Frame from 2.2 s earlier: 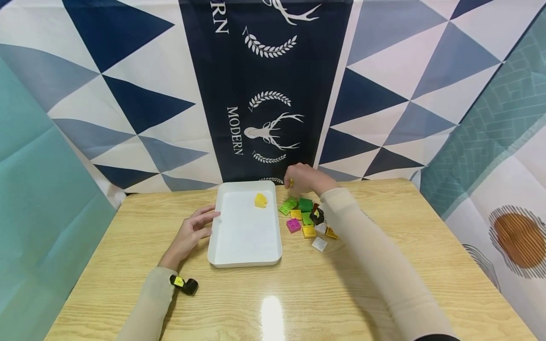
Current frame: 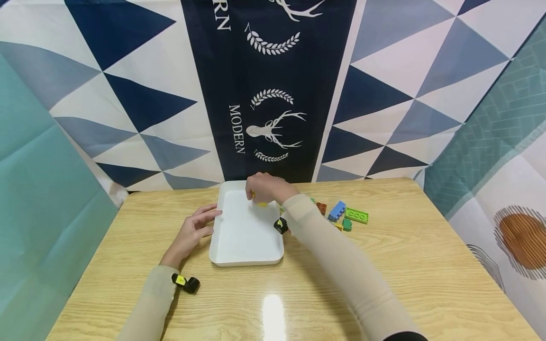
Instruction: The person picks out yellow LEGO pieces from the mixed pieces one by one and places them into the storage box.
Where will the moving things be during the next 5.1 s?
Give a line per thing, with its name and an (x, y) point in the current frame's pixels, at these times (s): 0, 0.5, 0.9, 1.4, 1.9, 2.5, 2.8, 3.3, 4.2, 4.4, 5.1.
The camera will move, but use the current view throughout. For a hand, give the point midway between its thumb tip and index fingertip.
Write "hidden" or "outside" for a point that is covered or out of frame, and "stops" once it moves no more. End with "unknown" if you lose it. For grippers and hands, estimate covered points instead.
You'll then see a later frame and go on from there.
yellow sloped LEGO brick: (253, 196) (248, 197) (246, 197) (244, 199) (242, 201) (240, 203) (240, 206) (240, 208) hidden hidden (244, 207)
right hand: (261, 201) (256, 204) (254, 203) (251, 204) (248, 205) (247, 207) (247, 209) stops

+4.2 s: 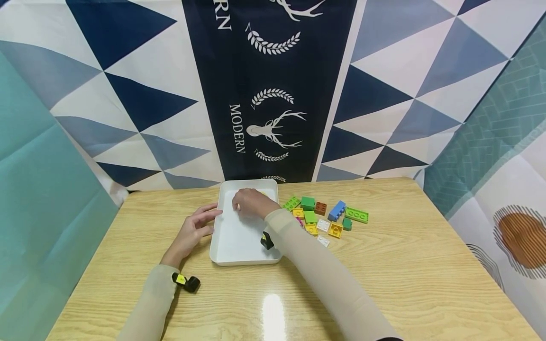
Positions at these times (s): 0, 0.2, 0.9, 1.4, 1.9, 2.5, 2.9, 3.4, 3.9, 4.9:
right hand: (247, 211) (246, 212) (245, 211) (247, 203) (249, 205) (252, 208) (255, 211) (261, 214) (272, 212) (295, 205)

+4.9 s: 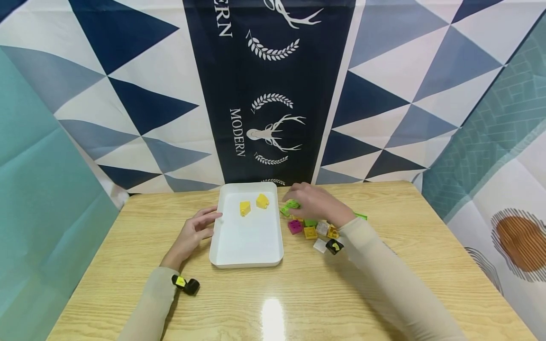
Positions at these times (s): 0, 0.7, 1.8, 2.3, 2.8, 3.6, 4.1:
right hand: (295, 208) (299, 212) (299, 219) (300, 222) stops

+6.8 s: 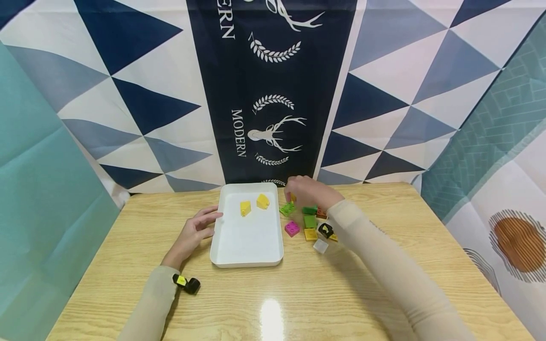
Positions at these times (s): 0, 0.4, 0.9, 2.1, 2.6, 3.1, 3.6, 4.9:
flat yellow square LEGO piece: (293, 198) (292, 194) (288, 194) (268, 198) (261, 199) (258, 201) (258, 205) (260, 212)
right hand: (301, 205) (300, 201) (296, 200) (277, 205) (269, 207) (266, 208) (267, 212) (270, 219)

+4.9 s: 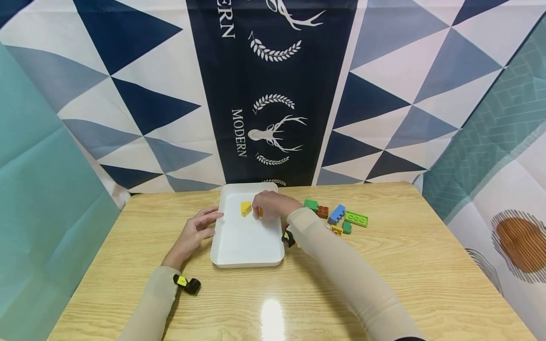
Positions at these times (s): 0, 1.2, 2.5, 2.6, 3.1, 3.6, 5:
right hand: (270, 219) (271, 221) (269, 220) (269, 219) (268, 214) (268, 217) (282, 221)

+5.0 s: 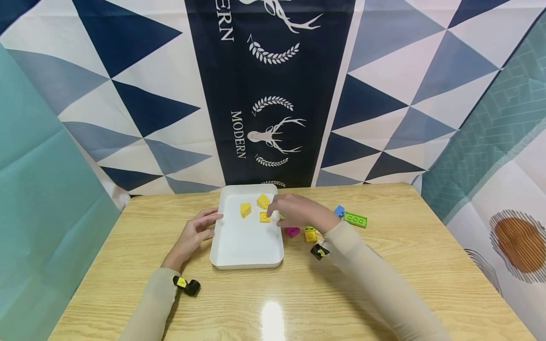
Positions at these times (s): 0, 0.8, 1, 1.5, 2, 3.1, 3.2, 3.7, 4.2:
right hand: (282, 222) (300, 225) (305, 227) (313, 226) (312, 234) (310, 240) stops

